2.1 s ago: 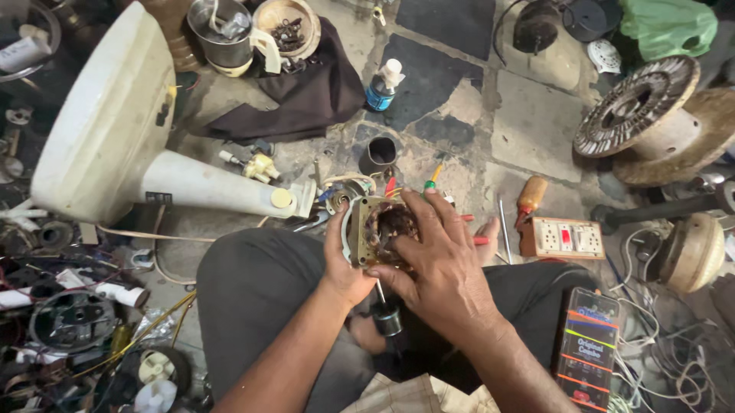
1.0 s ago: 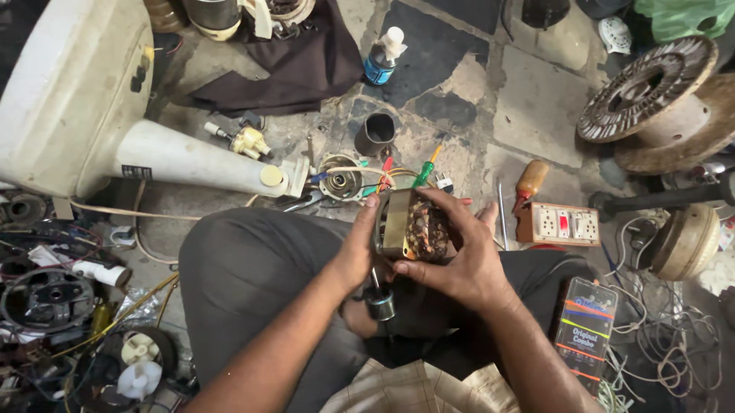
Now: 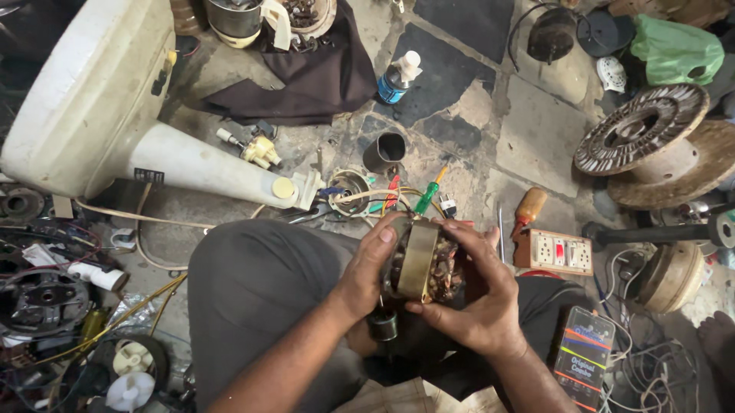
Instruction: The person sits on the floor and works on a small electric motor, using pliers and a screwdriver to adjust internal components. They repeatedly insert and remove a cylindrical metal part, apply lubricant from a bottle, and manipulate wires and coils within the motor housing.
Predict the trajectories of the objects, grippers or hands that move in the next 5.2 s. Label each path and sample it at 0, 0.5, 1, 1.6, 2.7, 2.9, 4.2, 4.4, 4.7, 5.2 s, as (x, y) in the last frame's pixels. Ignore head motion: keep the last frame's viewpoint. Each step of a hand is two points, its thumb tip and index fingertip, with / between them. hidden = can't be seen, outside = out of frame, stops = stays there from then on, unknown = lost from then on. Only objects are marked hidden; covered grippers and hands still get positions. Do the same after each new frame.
motor stator with copper windings: (430, 263) (422, 258) (420, 255) (411, 255) (426, 258) (415, 258) (422, 234) (424, 234) stops
silver motor end cover: (395, 257) (388, 258) (391, 250) (382, 249) (400, 252) (390, 250) (395, 231) stops
left hand: (387, 229)/(423, 224) (388, 233)/(418, 228) (386, 227)/(418, 221) (385, 221)/(427, 228) (394, 222)/(424, 243) (388, 220)/(418, 230) (376, 206)/(407, 193) (382, 212)/(409, 197) (395, 220)/(413, 201) (384, 211)/(411, 202)
right hand: (411, 310)/(447, 229) (409, 305)/(438, 224) (405, 300)/(438, 221) (390, 296)/(432, 230) (399, 298)/(425, 216) (390, 295)/(417, 221) (410, 267)/(428, 213) (414, 266)/(429, 213) (418, 267)/(431, 214) (422, 259)/(432, 214)

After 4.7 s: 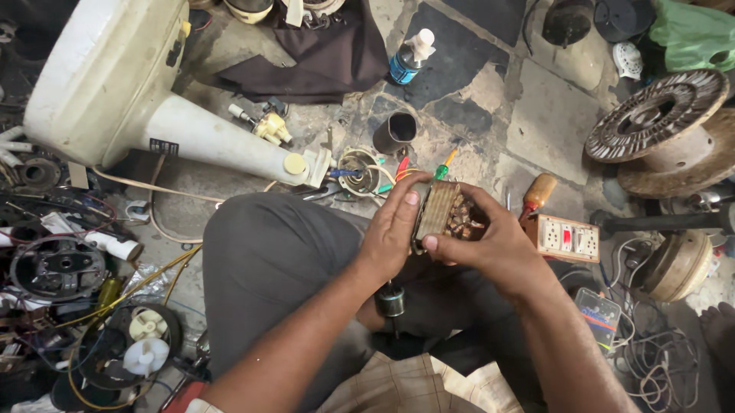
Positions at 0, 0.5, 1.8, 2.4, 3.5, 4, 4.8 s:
motor stator with copper windings: (444, 215) (443, 212) (447, 215) (450, 212) (452, 216) (443, 217) (419, 223)
silver motor end cover: (418, 212) (413, 210) (418, 215) (408, 201) (423, 212) (420, 211) (398, 196)
left hand: (410, 196)/(427, 179) (399, 188)/(425, 181) (404, 184)/(430, 184) (383, 173)/(412, 187) (416, 202)/(426, 185) (417, 202)/(425, 187) (379, 180)/(410, 169)
right hand: (432, 243)/(445, 193) (437, 235)/(446, 193) (439, 239)/(447, 197) (489, 199)/(453, 190) (459, 235)/(441, 211) (445, 238)/(439, 205) (391, 259)/(452, 183)

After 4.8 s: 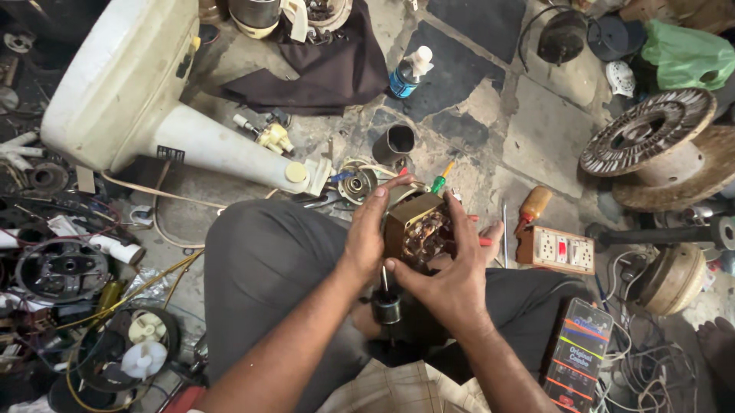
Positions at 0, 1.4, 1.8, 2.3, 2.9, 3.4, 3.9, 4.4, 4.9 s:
motor stator with copper windings: (418, 231) (406, 215) (408, 215) (411, 212) (416, 212) (417, 212) (423, 209) (411, 209) (415, 212)
silver motor end cover: (397, 204) (384, 189) (388, 190) (390, 183) (394, 183) (396, 184) (400, 191) (388, 187) (390, 195)
left hand: (379, 188)/(409, 178) (369, 177)/(401, 165) (371, 173)/(406, 165) (353, 171)/(403, 160) (373, 170)/(407, 161) (374, 176)/(412, 164) (386, 186)/(413, 171) (370, 177)/(399, 168) (378, 187)/(401, 177)
right hand: (391, 266)/(450, 192) (385, 250)/(444, 189) (389, 252)/(441, 189) (378, 238)/(437, 186) (386, 249)/(440, 180) (388, 252)/(444, 180) (400, 251)/(446, 182) (386, 244)/(438, 181) (397, 256)/(433, 182)

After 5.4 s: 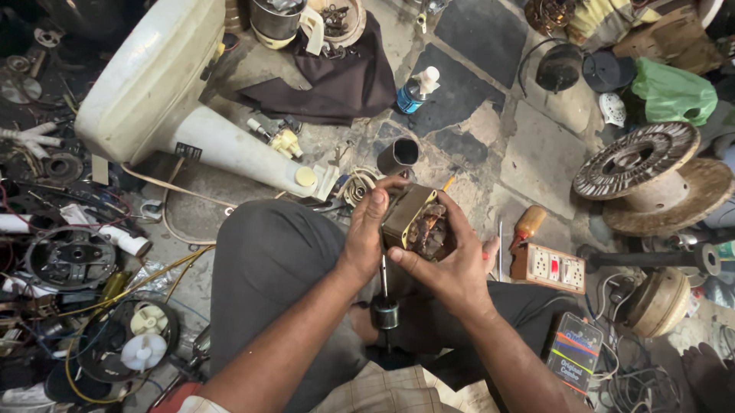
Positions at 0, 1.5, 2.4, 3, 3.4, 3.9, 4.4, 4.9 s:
motor stator with copper windings: (417, 221) (417, 208) (368, 165) (384, 107) (394, 122) (359, 119) (353, 137) (353, 137)
silver motor end cover: (395, 203) (387, 201) (391, 174) (394, 139) (403, 154) (379, 136) (375, 154) (371, 158)
left hand: (377, 192)/(406, 185) (406, 205)/(415, 186) (350, 153)/(375, 145) (360, 98)/(390, 106) (374, 112)/(395, 116) (338, 105)/(362, 102) (334, 132)/(351, 124) (335, 131)/(353, 126)
right hand: (392, 257)/(433, 194) (384, 241)/(438, 175) (436, 374)/(435, 341) (429, 340)/(429, 316) (427, 323)/(427, 301) (532, 274)/(540, 252) (663, 346)/(670, 336) (430, 319)/(434, 287)

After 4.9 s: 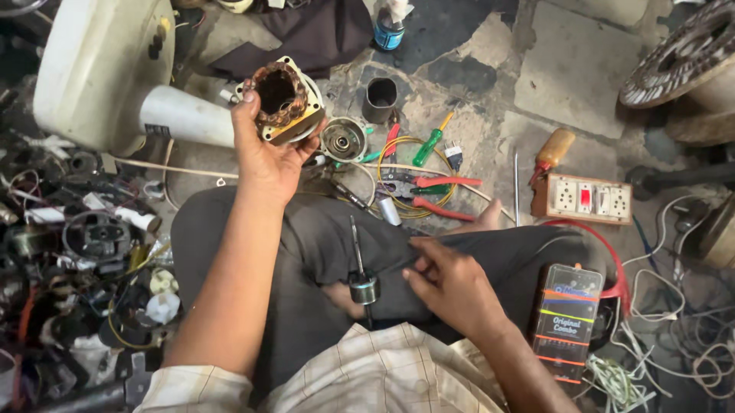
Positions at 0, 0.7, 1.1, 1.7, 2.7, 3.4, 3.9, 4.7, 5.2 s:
motor stator with copper windings: (279, 99) (277, 95) (282, 96) (282, 93) (276, 92) (276, 91) (272, 88) (264, 102) (290, 111)
silver motor end cover: (308, 117) (300, 126) (300, 129) (304, 120) (298, 119) (297, 118) (294, 113) (274, 124) (292, 122)
cylindrical rotor with shaft: (364, 288) (380, 252) (371, 92) (362, 87) (362, 87) (362, 87) (362, 87) (362, 87) (367, 91)
oil bottle with red nozzle: (552, 150) (552, 150) (552, 150) (545, 147) (427, 82) (418, 82) (455, 106) (449, 121) (449, 121)
left hand: (248, 98)/(282, 85) (245, 95)/(285, 86) (255, 92)/(285, 84) (249, 93)/(281, 85) (251, 92)/(274, 90) (250, 90)/(273, 89) (247, 88)/(269, 84) (205, 93)/(257, 87) (237, 89)/(275, 87)
right hand: (407, 278)/(410, 244) (374, 266)/(391, 247) (362, 98)/(387, 85) (545, 120)/(593, 105) (448, 75)/(442, 82) (434, 80)/(442, 80) (476, 92)/(468, 103) (441, 70)/(463, 53) (359, 100)/(382, 88)

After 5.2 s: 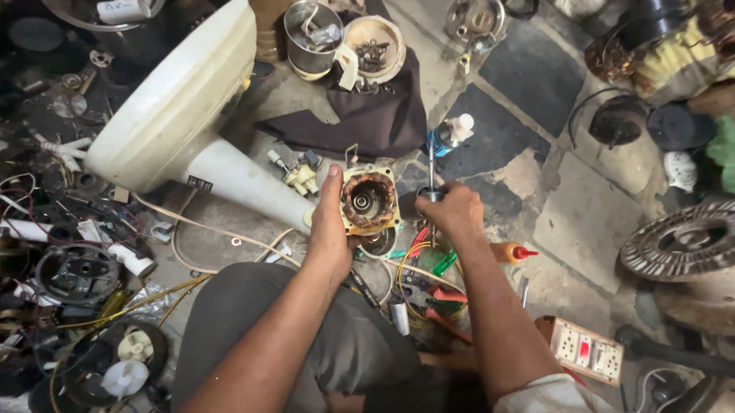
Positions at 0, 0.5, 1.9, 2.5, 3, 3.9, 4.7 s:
motor stator with copper windings: (367, 200) (375, 204) (379, 210) (378, 212) (380, 219) (390, 220) (383, 194)
cylindrical rotor with shaft: (432, 197) (452, 201) (383, 214) (378, 213) (384, 219) (391, 220) (384, 192)
left hand: (332, 170)/(358, 172) (344, 172)/(371, 181) (352, 176)/(374, 189) (355, 177)/(378, 193) (359, 179)/(380, 195) (362, 183)/(380, 195) (351, 171)/(379, 175)
right hand: (419, 200)/(440, 194) (441, 196)/(463, 191) (386, 231)/(394, 186) (377, 234)/(390, 188) (377, 240)/(391, 191) (382, 229)/(402, 196) (441, 312)/(446, 282)

